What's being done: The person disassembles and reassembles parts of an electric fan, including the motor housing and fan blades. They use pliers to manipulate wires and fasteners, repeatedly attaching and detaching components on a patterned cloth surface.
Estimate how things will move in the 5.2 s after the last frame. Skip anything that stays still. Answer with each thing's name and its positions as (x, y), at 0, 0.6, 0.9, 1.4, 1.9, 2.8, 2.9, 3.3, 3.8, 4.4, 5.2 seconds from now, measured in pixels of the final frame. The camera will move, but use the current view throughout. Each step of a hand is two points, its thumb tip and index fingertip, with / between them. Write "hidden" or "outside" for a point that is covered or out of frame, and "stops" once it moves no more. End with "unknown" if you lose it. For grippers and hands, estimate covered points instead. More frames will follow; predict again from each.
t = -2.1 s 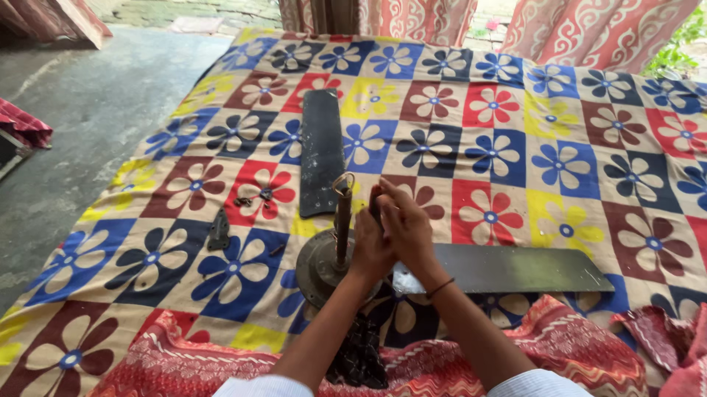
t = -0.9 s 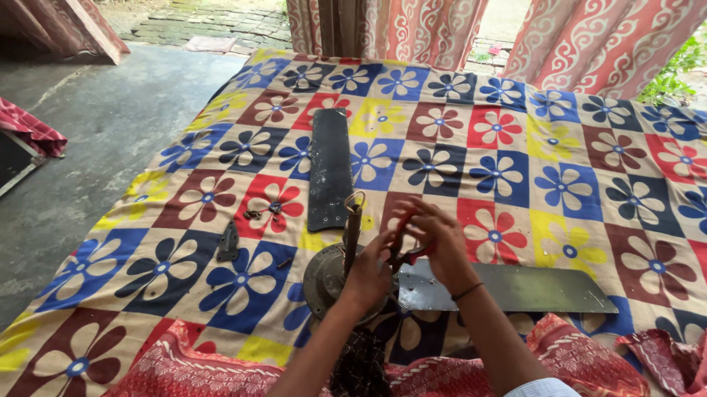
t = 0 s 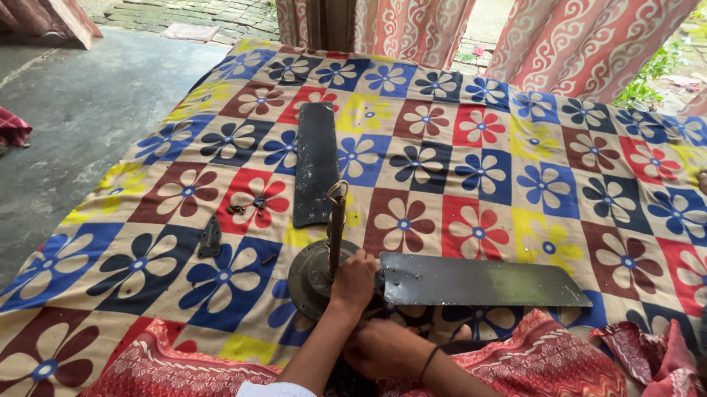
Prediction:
red-handled pliers: (388, 312) (384, 357) stops
left hand: (369, 264)/(369, 266) (363, 285)/(359, 275) (361, 285)/(360, 270) (361, 285)/(361, 270) (356, 282)/(360, 269) (359, 277)/(357, 273) (359, 276)/(357, 271) (359, 278)/(358, 273) (361, 279)/(360, 274) (363, 280)/(361, 274) (319, 308)/(316, 313)
right hand: (353, 358)/(356, 359) (379, 266)/(382, 263) (372, 273)/(375, 268) (373, 274)/(372, 252) (368, 274)/(376, 270) (371, 270)/(377, 266) (367, 269)/(372, 269) (370, 271)/(377, 260) (370, 270)/(373, 264) (372, 272)/(370, 265) (364, 274)/(363, 271)

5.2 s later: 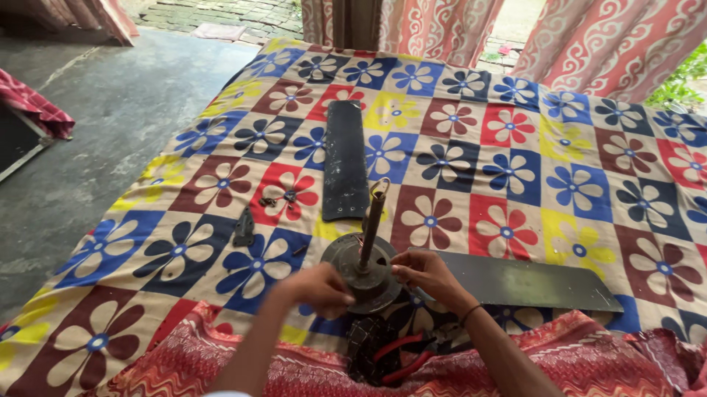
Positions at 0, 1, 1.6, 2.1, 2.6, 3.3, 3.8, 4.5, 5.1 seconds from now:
round fan motor with downrod: (361, 276) (361, 276) (363, 270) (365, 276) (364, 272) (357, 273) (376, 285) (380, 297) (381, 299)
black fan blade with bracket: (516, 283) (516, 283) (513, 275) (512, 254) (511, 273) stops
dark cleaning rag: (370, 347) (370, 347) (370, 347) (370, 347) (370, 347) (427, 256) (399, 289) (413, 294) (413, 271)
left hand: (348, 297)/(345, 302) (294, 202)/(289, 200) (376, 251)/(373, 228) (382, 252)/(362, 217) (376, 247)/(368, 242) (376, 229)/(373, 248) (393, 239)/(388, 256) (410, 250)/(404, 272) (395, 248)/(392, 268)
right hand: (394, 267)/(391, 264) (397, 261)/(395, 263) (414, 315)/(416, 247) (470, 244)/(470, 218) (407, 294)/(408, 294) (423, 252)/(421, 248) (394, 292)/(394, 280) (417, 285)/(400, 263) (409, 267)/(406, 249)

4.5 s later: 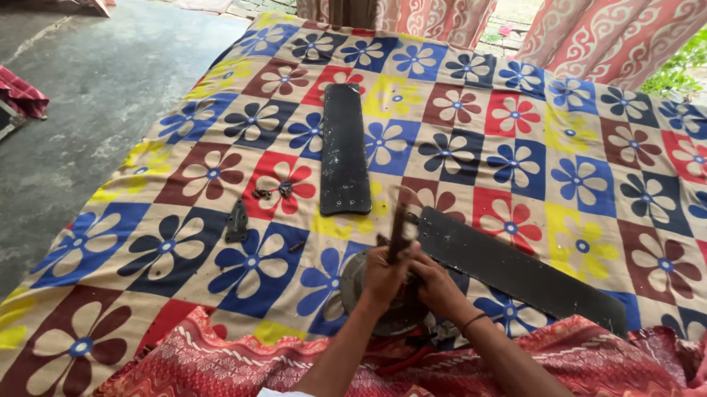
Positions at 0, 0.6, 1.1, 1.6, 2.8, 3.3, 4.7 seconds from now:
round fan motor with downrod: (384, 292) (386, 294) (389, 295) (393, 294) (363, 270) (354, 269) (358, 260)
dark cleaning rag: (416, 287) (418, 263) (424, 285) (441, 311) (388, 263) (378, 273) (389, 264)
left hand: (415, 244)/(409, 266) (400, 242)/(397, 262) (394, 274)/(394, 255) (372, 275)/(380, 252) (314, 251)/(319, 267) (305, 258)/(316, 271) (349, 261)/(341, 260)
right hand: (421, 278)/(404, 255) (414, 260)/(410, 241) (415, 256)/(408, 248) (431, 287)/(429, 282) (385, 256)/(384, 247) (389, 285)/(380, 252) (390, 272)/(392, 240)

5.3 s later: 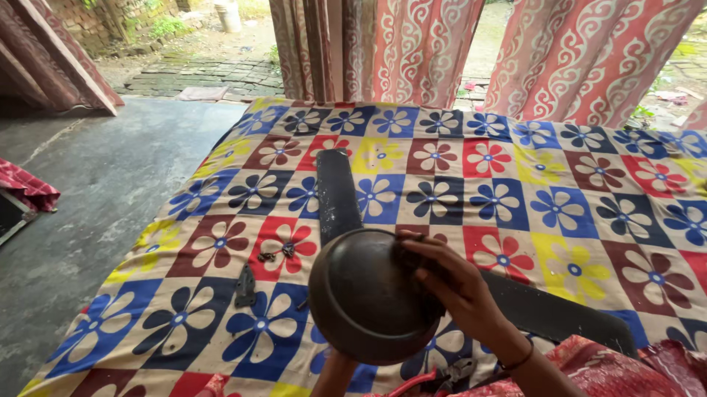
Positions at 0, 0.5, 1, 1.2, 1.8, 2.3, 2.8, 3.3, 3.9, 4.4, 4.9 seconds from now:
round fan motor with downrod: (373, 296) (368, 288) (373, 292) (383, 298) (396, 315) (374, 287) (340, 287) (339, 305) (343, 294) (355, 330) (357, 280)
dark cleaning rag: (418, 262) (406, 274) (398, 236) (430, 259) (371, 246) (433, 298) (379, 228) (302, 321) (404, 297) (416, 306) (416, 336)
left hand: (382, 299)/(384, 297) (391, 298)/(393, 298) (393, 298)/(395, 299) (394, 300)/(396, 299) (397, 298)/(399, 299) (385, 291)/(387, 293) (372, 296)/(375, 299) (370, 297)/(373, 301) (366, 302)/(368, 307) (362, 306)/(363, 312) (342, 304)/(332, 308)
right hand: (423, 275)/(409, 246) (396, 294)/(388, 262) (403, 236)/(390, 231) (437, 264)/(410, 264) (359, 262)/(358, 252) (437, 267)/(434, 259) (382, 204)/(377, 188) (291, 328)/(279, 312) (409, 265)/(391, 281) (420, 293)/(405, 299) (438, 307)/(416, 316)

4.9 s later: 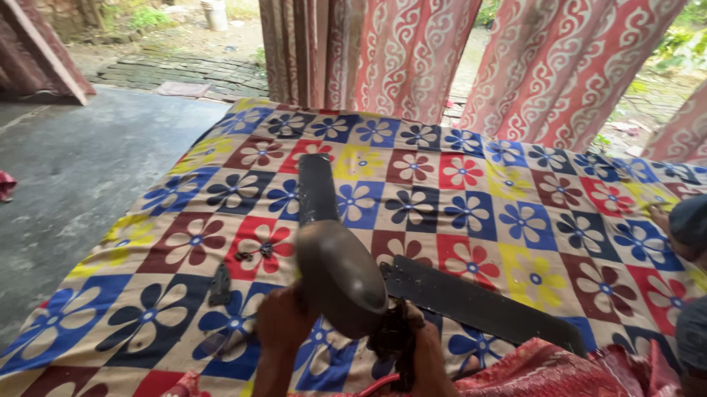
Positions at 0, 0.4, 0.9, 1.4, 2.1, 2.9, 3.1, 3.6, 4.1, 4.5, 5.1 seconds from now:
round fan motor with downrod: (339, 279) (367, 335) (371, 339) (371, 343) (342, 329) (351, 340) (360, 335) (358, 331) (361, 333) (358, 333) (363, 329)
dark cleaning rag: (392, 336) (413, 358) (411, 338) (408, 318) (380, 308) (387, 338) (396, 358) (367, 357) (327, 298) (367, 369) (365, 287)
left hand: (323, 302)/(313, 305) (348, 313)/(344, 316) (419, 359)/(417, 350) (401, 312)/(393, 305) (343, 291)/(336, 284) (320, 307)/(312, 316) (328, 305)/(322, 310) (307, 309)/(325, 302) (312, 319)/(327, 309) (309, 316)/(332, 309) (326, 305)/(326, 304)
right hand: (415, 310)/(393, 317) (412, 329)/(409, 332) (410, 335)/(410, 317) (410, 338)/(400, 324) (379, 330)/(370, 316) (386, 338)/(380, 326) (395, 342)/(394, 340) (371, 365)/(368, 350) (327, 315)/(321, 297) (380, 385)/(371, 360) (372, 289)/(363, 281)

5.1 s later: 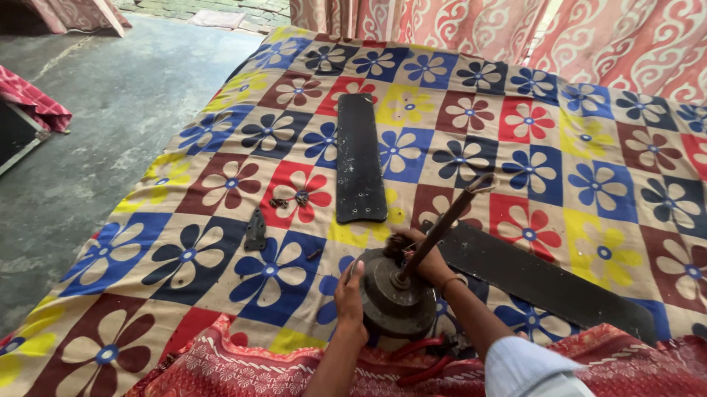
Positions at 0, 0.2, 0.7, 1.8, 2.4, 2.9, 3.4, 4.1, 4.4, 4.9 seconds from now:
round fan motor with downrod: (395, 291) (391, 291) (362, 275) (374, 275) (381, 271) (391, 274) (388, 253) (399, 250) (416, 246) (410, 240)
dark cleaning rag: (399, 247) (395, 254) (386, 327) (382, 232) (489, 224) (429, 264) (428, 238) (468, 238) (417, 242) (409, 234)
left hand: (357, 265)/(357, 263) (349, 264)/(353, 262) (345, 260)/(329, 251) (383, 260)/(354, 237) (392, 258)/(361, 235) (357, 253)/(370, 240) (346, 256)/(359, 241) (355, 235)/(358, 214) (382, 233)/(376, 211) (373, 216)/(372, 202)
right hand: (406, 250)/(397, 241) (406, 257)/(397, 250) (390, 314)/(384, 296) (384, 238)/(374, 227) (470, 243)/(462, 230) (414, 270)/(415, 256) (380, 256)/(407, 230) (492, 205)/(460, 198) (416, 271)/(417, 243) (400, 266)/(403, 232)

